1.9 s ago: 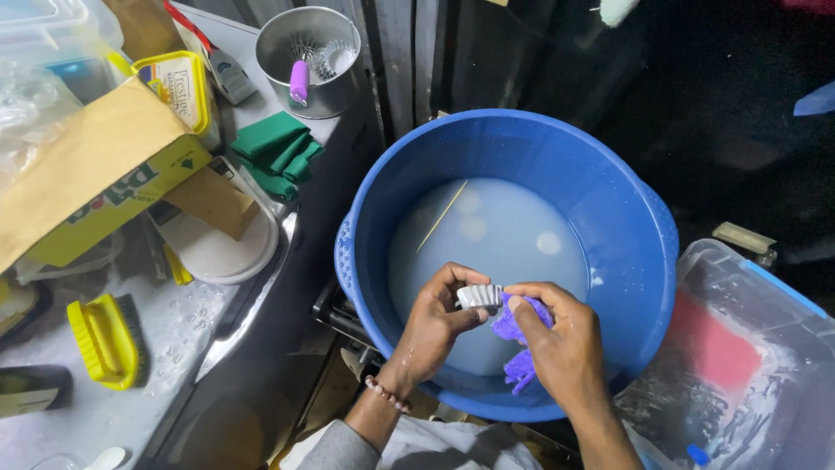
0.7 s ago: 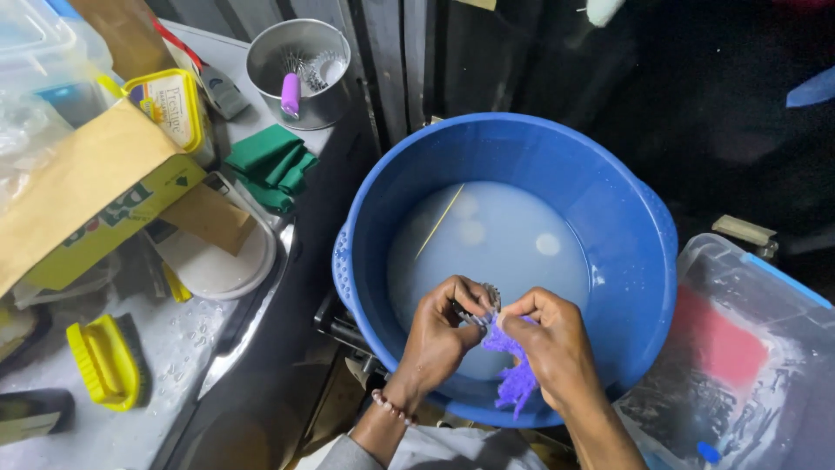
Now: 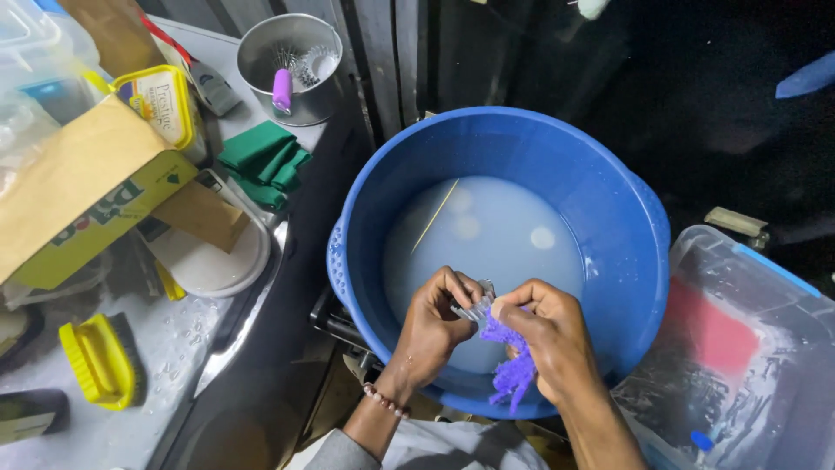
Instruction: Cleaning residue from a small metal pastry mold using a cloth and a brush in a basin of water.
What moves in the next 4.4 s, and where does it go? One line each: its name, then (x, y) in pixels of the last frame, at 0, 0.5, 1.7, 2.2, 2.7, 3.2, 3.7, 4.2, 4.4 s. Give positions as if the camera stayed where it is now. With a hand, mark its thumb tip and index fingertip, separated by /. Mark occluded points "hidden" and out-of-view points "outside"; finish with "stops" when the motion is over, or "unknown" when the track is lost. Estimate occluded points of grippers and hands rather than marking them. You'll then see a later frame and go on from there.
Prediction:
small fluted metal pastry mold: (475, 305) (480, 302) (476, 277) (476, 278) (475, 283) (479, 289) (477, 288) (476, 278) (474, 276)
purple scrubbing cloth: (509, 352) (507, 344) (507, 321) (509, 314) (505, 324) (514, 336) (514, 337) (508, 346) (512, 347)
left hand: (474, 332)/(461, 307) (484, 326)/(471, 310) (494, 293)/(487, 271) (495, 294)/(487, 273) (485, 303)/(488, 280) (493, 308)/(490, 288) (487, 308)/(489, 288) (492, 301)/(477, 274) (483, 298)/(471, 266)
right hand: (497, 309)/(502, 315) (499, 297)/(501, 299) (505, 280)/(502, 279) (509, 273)/(504, 270) (502, 281)/(503, 282) (506, 291)/(509, 294) (504, 289)/(510, 293) (496, 298)/(502, 305) (500, 291)/(506, 298)

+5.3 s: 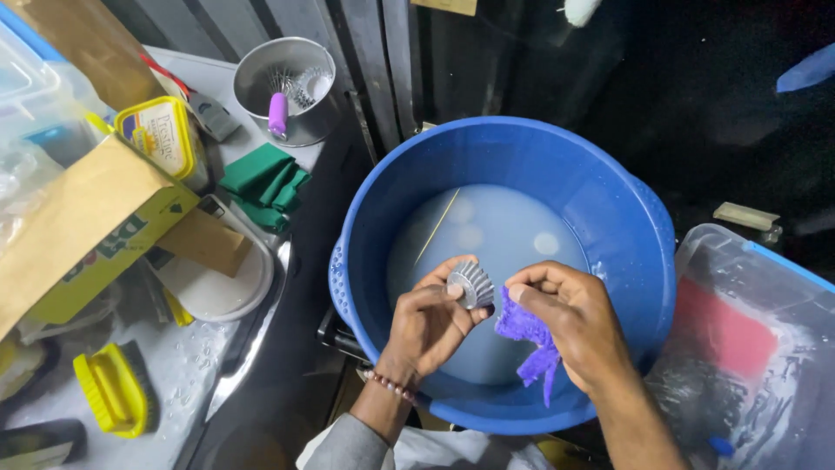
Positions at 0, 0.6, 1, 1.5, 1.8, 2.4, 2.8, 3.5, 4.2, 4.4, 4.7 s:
small fluted metal pastry mold: (471, 285) (468, 296) (470, 298) (466, 299) (477, 320) (465, 302) (469, 309) (470, 307) (474, 308) (473, 311) (477, 301)
purple scrubbing cloth: (530, 336) (501, 323) (499, 327) (529, 320) (522, 330) (511, 305) (504, 325) (522, 340) (515, 328) (512, 327) (531, 337)
left hand: (463, 293)/(476, 262) (472, 299)/(485, 283) (476, 310)/(485, 291) (459, 307)/(479, 287) (494, 295)/(489, 301) (496, 301)/(487, 296) (495, 310)/(499, 299) (506, 304)/(502, 309) (503, 314)/(500, 311) (499, 304)/(495, 308) (473, 271)/(474, 296)
right hand: (515, 289)/(505, 287) (498, 293)/(492, 293) (494, 303)/(493, 302) (521, 276)/(533, 273) (516, 290)/(523, 285) (529, 282)/(536, 291) (503, 287)/(498, 289) (529, 301)/(508, 288) (531, 314)/(512, 303) (507, 306)/(503, 297) (517, 300)/(508, 289)

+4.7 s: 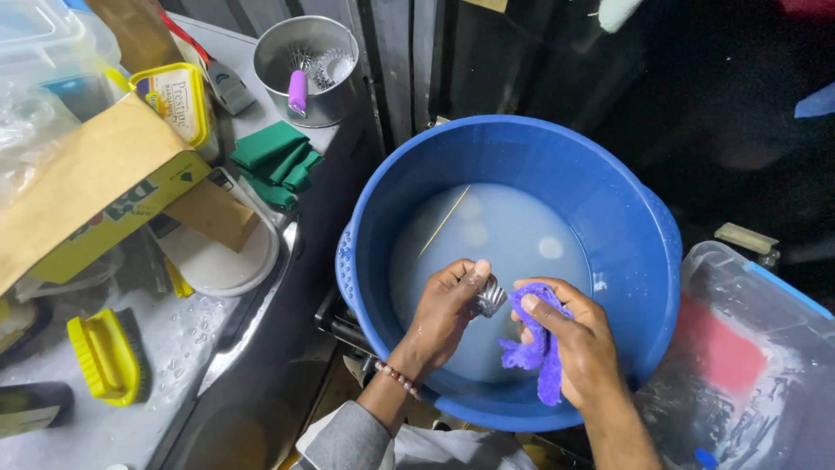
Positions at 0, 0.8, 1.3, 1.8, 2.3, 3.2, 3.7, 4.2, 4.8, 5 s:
small fluted metal pastry mold: (487, 296) (494, 294) (493, 281) (497, 296) (498, 295) (482, 287) (454, 284) (464, 290) hidden hidden
purple scrubbing cloth: (538, 337) (535, 324) (529, 340) (534, 328) (534, 322) (562, 331) (556, 312) (461, 317) (465, 318) (468, 318)
left hand: (485, 266)/(484, 292) (516, 316)/(503, 286) (507, 302)/(493, 279) (518, 317)/(502, 295) (517, 319)/(504, 294) (469, 282)/(484, 260) (441, 260)/(463, 264) (445, 252)/(471, 278) (478, 262)/(484, 278) (470, 269)/(483, 274)
right hand: (527, 299)/(517, 288) (532, 285)/(529, 282) (522, 303)/(516, 301) (533, 297)/(528, 297) (536, 296)/(529, 292) (571, 282)/(565, 287) (562, 300)/(580, 293) (476, 328)/(462, 306) (472, 346)/(468, 309) (476, 336)/(456, 319)

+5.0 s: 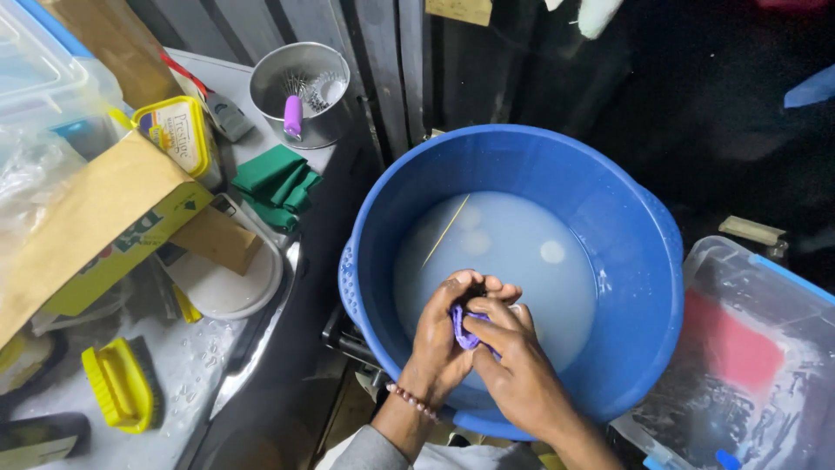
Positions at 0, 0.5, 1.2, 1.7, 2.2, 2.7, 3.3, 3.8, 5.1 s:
small fluted metal pastry mold: hidden hidden hidden (469, 297) (457, 298) (460, 292) (454, 284) (450, 267) (444, 233)
purple scrubbing cloth: (467, 328) (471, 330) (473, 328) (489, 343) (668, 239) stops
left hand: (466, 279)/(479, 284) (472, 279)/(484, 290) (484, 282)/(494, 285) (459, 264)/(471, 273) (431, 255)/(462, 269) (446, 256)/(472, 269) (449, 265)/(453, 268) (456, 254)/(458, 251) (455, 251)/(444, 231)
right hand: (476, 345)/(456, 330) (481, 360)/(457, 339) (486, 348)/(478, 319) (486, 319)/(476, 315) (693, 226)/(692, 227) (695, 231)/(710, 225) (529, 227)/(514, 238) (474, 219)/(463, 240) (544, 258)/(524, 261)

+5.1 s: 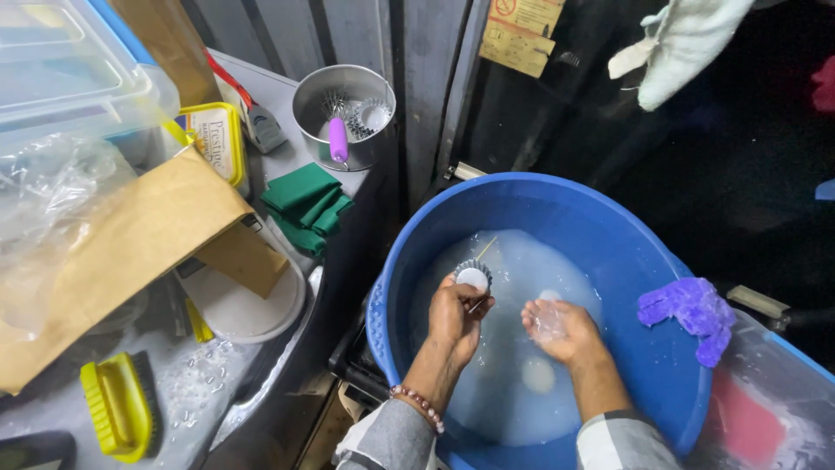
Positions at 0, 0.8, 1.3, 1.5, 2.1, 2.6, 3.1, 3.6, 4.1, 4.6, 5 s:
small fluted metal pastry mold: (472, 278) (472, 288) (454, 280) (461, 282) (474, 276) (491, 277) (501, 280) (504, 285) stops
long thin wooden skewer: (483, 252) (483, 252) (483, 252) (496, 258) (537, 279) (591, 295) (682, 282) (646, 309) (710, 349) (700, 399) (677, 401)
left hand: (483, 299)/(471, 276) (483, 310)/(469, 272) (476, 292)/(459, 279) (482, 300)/(463, 278) (489, 298)/(473, 270) (498, 288)/(491, 261) (515, 298)/(509, 273) (530, 305)/(518, 288) (532, 306)/(518, 287) (534, 307)/(522, 291) (528, 303)/(517, 285)
right hand: (557, 308)/(537, 308) (542, 304)/(533, 313) (475, 296)/(470, 277) (460, 318)/(466, 295) (511, 301)/(507, 295) (577, 300)/(574, 292) (634, 292)/(614, 284) (575, 308)/(570, 308) (590, 310)/(576, 303) (573, 313)/(557, 312) (565, 314)/(550, 311)

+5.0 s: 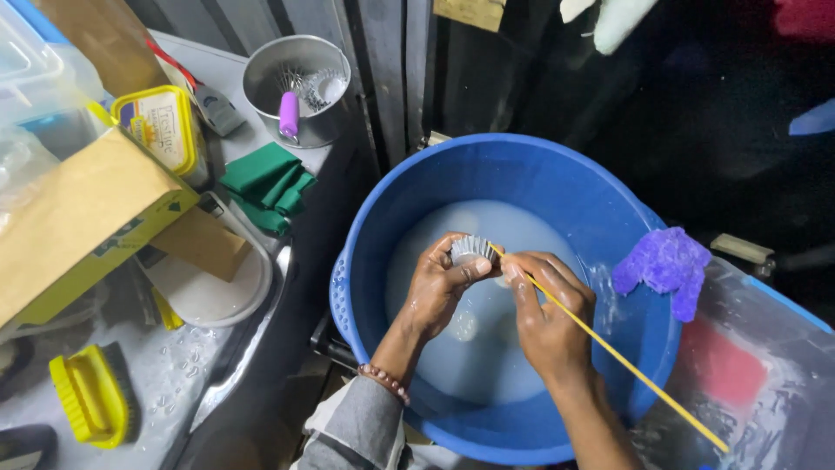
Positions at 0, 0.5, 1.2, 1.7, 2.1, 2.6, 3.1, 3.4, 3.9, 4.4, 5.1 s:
small fluted metal pastry mold: (471, 251) (473, 255) (476, 263) (476, 260) (478, 262) (480, 258) (474, 254) (466, 256) (449, 254) (451, 266) (468, 254)
long thin wooden skewer: (607, 346) (578, 362) (622, 352) (603, 352) (623, 361) (626, 353) (652, 346) (627, 262) (585, 248) (548, 184) (627, 323)
left hand: (492, 266)/(482, 249) (495, 265)/(487, 237) (497, 270)/(488, 242) (501, 275)/(493, 248) (505, 276)/(496, 255) (506, 280)/(498, 254) (499, 267)/(489, 240) (454, 246)/(469, 232) (440, 261)/(454, 228) (447, 269)/(452, 240) (482, 277)/(477, 242)
right hand: (519, 272)/(505, 271) (508, 268)/(501, 263) (511, 263)/(499, 270) (511, 265)/(498, 269) (513, 273)/(497, 278) (517, 269)/(503, 279) (524, 266)/(509, 267) (544, 257)/(519, 275) (560, 286)/(546, 294) (496, 218)/(476, 247) (518, 270)/(517, 263)

